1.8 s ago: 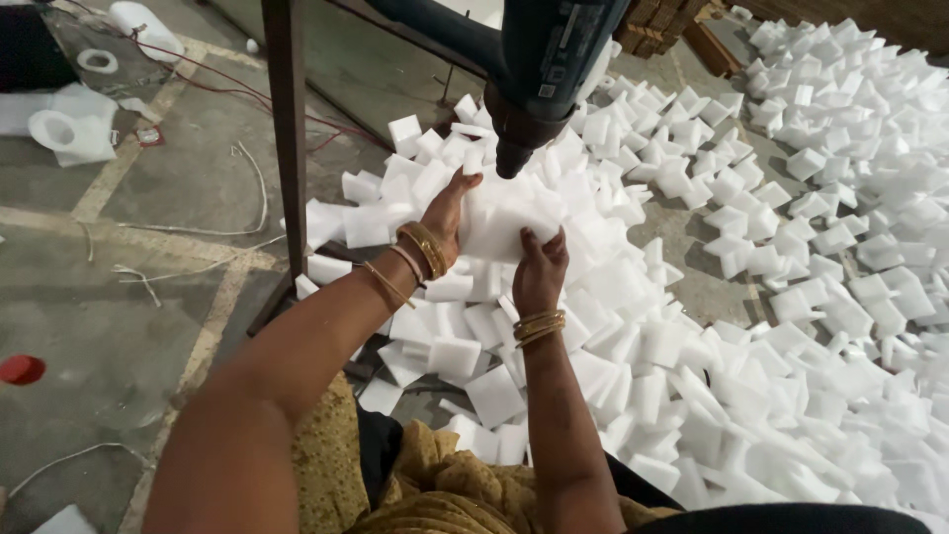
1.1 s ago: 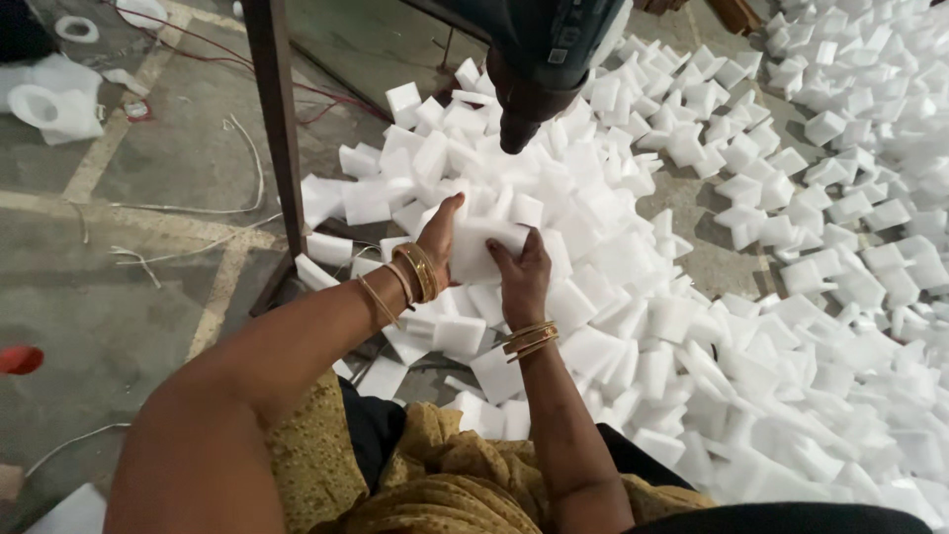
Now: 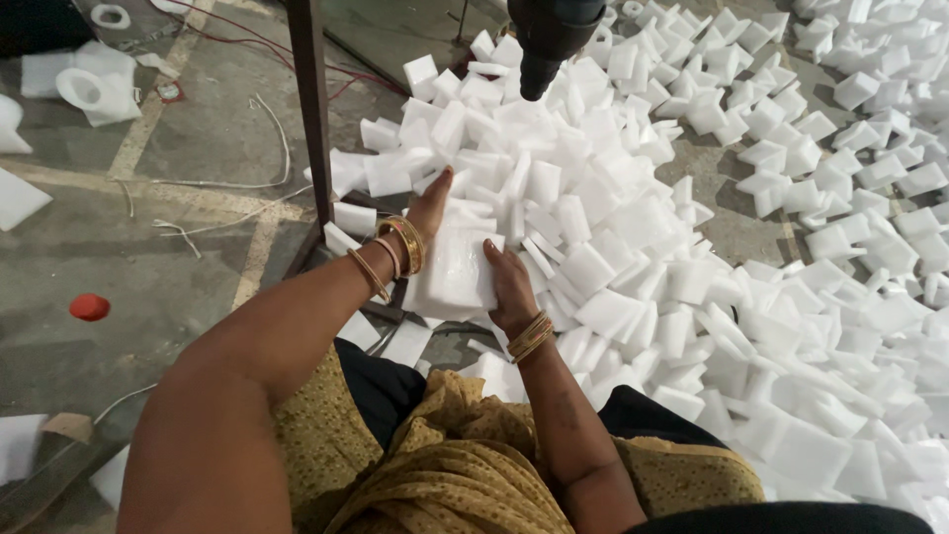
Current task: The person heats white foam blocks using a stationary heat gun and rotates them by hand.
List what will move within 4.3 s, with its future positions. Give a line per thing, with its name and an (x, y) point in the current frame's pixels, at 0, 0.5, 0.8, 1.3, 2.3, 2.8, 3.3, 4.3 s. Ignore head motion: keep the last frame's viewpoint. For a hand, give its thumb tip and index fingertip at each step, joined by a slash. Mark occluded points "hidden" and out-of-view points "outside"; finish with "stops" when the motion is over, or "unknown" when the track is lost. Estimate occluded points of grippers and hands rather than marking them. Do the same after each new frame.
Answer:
white foam corner block: (457, 268) (457, 243) (472, 253) (441, 330) hidden hidden hidden hidden
left hand: (448, 173)/(450, 181) (455, 175)/(467, 188) (470, 227)/(491, 194) (445, 237)/(436, 210) (433, 274)/(436, 248) (431, 275)/(435, 253) (408, 274)/(408, 252) (389, 295)/(386, 270)
right hand: (489, 245)/(477, 240) (452, 296)/(453, 269) (506, 242)/(526, 222) (467, 306)/(479, 304) (761, 334)/(776, 325) (694, 413)/(722, 402) (637, 432)/(661, 407) (747, 408)/(775, 409)

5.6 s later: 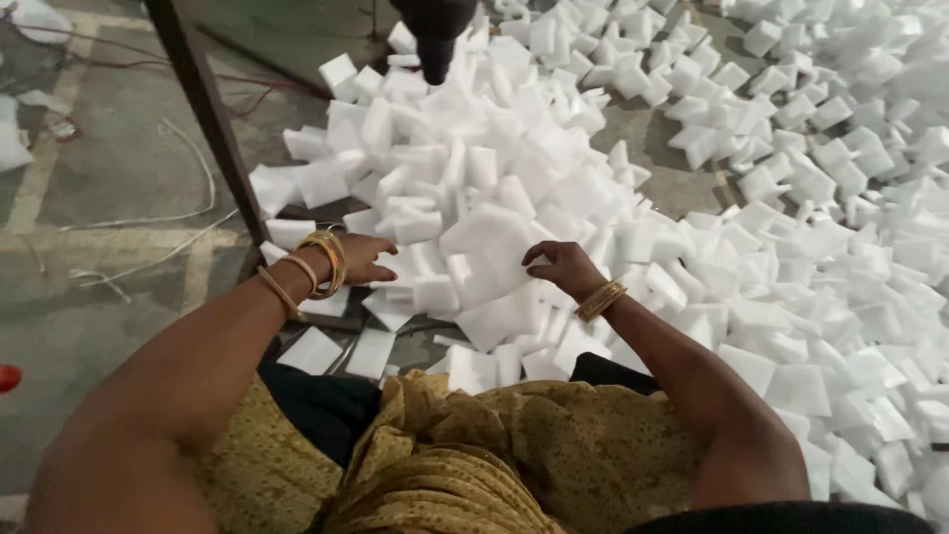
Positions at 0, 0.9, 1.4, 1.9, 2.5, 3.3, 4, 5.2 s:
white foam corner block: (492, 267) (396, 230) (425, 167) (440, 131) (410, 203) (395, 238) (378, 249) hidden
left hand: (396, 281)/(392, 250) (344, 166)/(372, 179) (363, 109)/(364, 97) (362, 78)/(375, 60) (357, 145)/(387, 159) (366, 176)/(364, 156) (369, 194)/(389, 190) (383, 267)/(375, 246)
right hand: (530, 273)/(528, 265) (424, 221)/(427, 194) (446, 158)/(451, 133) (454, 121)/(462, 88) (417, 195)/(424, 172) (413, 210)/(406, 198) (391, 280)/(406, 241) (625, 315)/(637, 297)

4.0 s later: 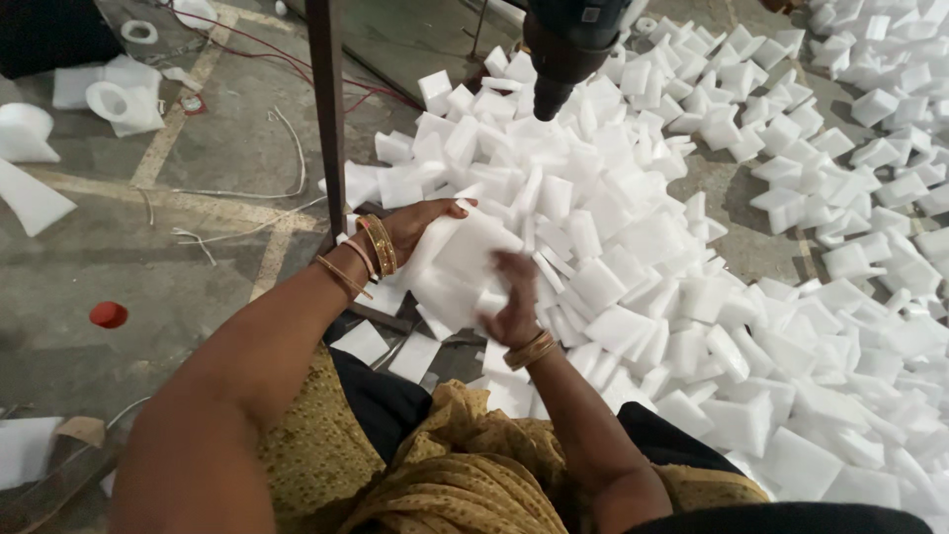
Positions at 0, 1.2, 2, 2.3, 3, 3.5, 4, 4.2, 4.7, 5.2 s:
white foam corner block: hidden hidden hidden hidden (751, 357) (529, 262) (482, 256) (466, 258) (490, 251) (495, 248)
flat white foam square: hidden hidden hidden hidden hidden (575, 306) (534, 272) (555, 295) (531, 249) (531, 242)
left hand: (462, 213)/(478, 210) (452, 280)/(444, 258) (432, 294)/(430, 270) (425, 296)/(423, 273) (479, 305)/(476, 288) (516, 217)/(532, 248) (485, 213)/(489, 222) (471, 224)/(471, 223) (494, 233)/(498, 223) (494, 215)/(495, 210)
right hand: (470, 300)/(494, 265) (681, 372)/(696, 356) (689, 403)/(699, 391) (710, 406)/(704, 381) (776, 415)/(790, 377) (603, 294)/(586, 261) (556, 264)/(534, 235) (581, 276)/(564, 244) (543, 241)/(540, 227) (541, 244)/(538, 216)

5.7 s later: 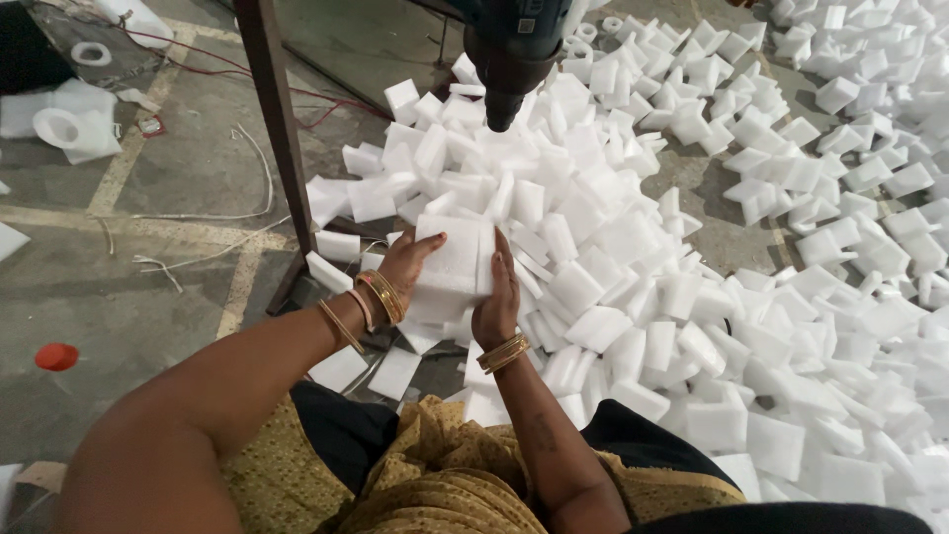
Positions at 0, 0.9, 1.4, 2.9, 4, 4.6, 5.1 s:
white foam corner block: (446, 267) (453, 166) (450, 193) (435, 243) (473, 209) (466, 277) (481, 359)
flat white foam square: (485, 258) (503, 162) (495, 177) hidden hidden hidden hidden
left hand: (444, 234)/(451, 228) (432, 132)/(436, 124) (436, 157)/(434, 151) (410, 191)/(392, 189) (441, 149)/(449, 146) (446, 204)/(443, 189) (445, 237)/(442, 239)
right hand: (499, 258)/(493, 230) (534, 132)/(497, 121) (550, 170)/(492, 147) (475, 271)/(469, 242) (486, 208)/(497, 186) (486, 255)/(476, 252) (513, 321)/(511, 308)

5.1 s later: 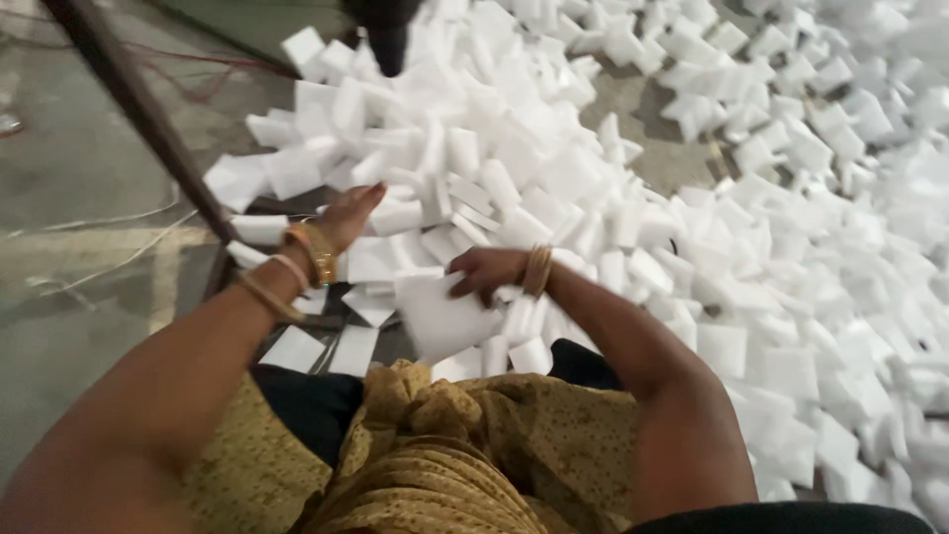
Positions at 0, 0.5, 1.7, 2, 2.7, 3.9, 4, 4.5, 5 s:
white foam corner block: hidden hidden hidden hidden (680, 323) (392, 212) (393, 213) (397, 217) (402, 217)
left hand: (384, 194)/(384, 197) (389, 227)/(382, 221) (406, 258)/(396, 245) (404, 262)/(395, 247) (416, 292)/(415, 268) (371, 191)/(372, 185) (373, 183)/(368, 182) (379, 184)/(386, 182) (383, 187)/(390, 199)
right hand: (469, 271)/(467, 258) (709, 249)/(703, 235) (701, 282)/(721, 278) (663, 289)/(677, 295) (696, 319)/(705, 320) (433, 218)/(448, 207) (438, 215)/(443, 209) (436, 221)/(428, 189) (442, 217)/(436, 184)

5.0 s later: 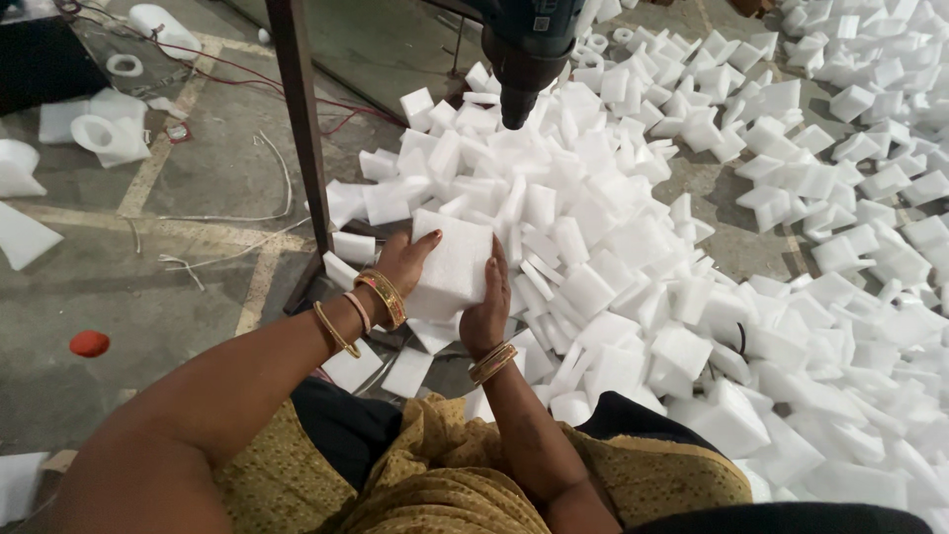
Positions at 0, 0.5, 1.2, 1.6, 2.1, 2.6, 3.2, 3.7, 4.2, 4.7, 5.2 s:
white foam corner block: (451, 264) (455, 222) (460, 156) (467, 226) (446, 244) (437, 224) (463, 247) (498, 185) (472, 244) (453, 266) (452, 269)
left hand: (439, 234)/(443, 245) (443, 184)/(450, 187) (428, 121)/(438, 123) (448, 202)/(449, 204) (433, 217)/(431, 208) (380, 183)/(395, 196) (438, 200)/(424, 194) (444, 116)/(459, 106) (442, 188)/(460, 189) (427, 195)/(433, 189) (431, 219)/(435, 193)
right hand: (490, 270)/(488, 238) (536, 209)/(499, 183) (518, 143)/(504, 118) (502, 222)/(500, 187) (487, 241)/(483, 207) (441, 283)/(458, 250) (478, 254)/(487, 230) (517, 178)/(528, 158) (479, 234)/(490, 214) (484, 236)/(472, 230) (480, 246)/(473, 240)

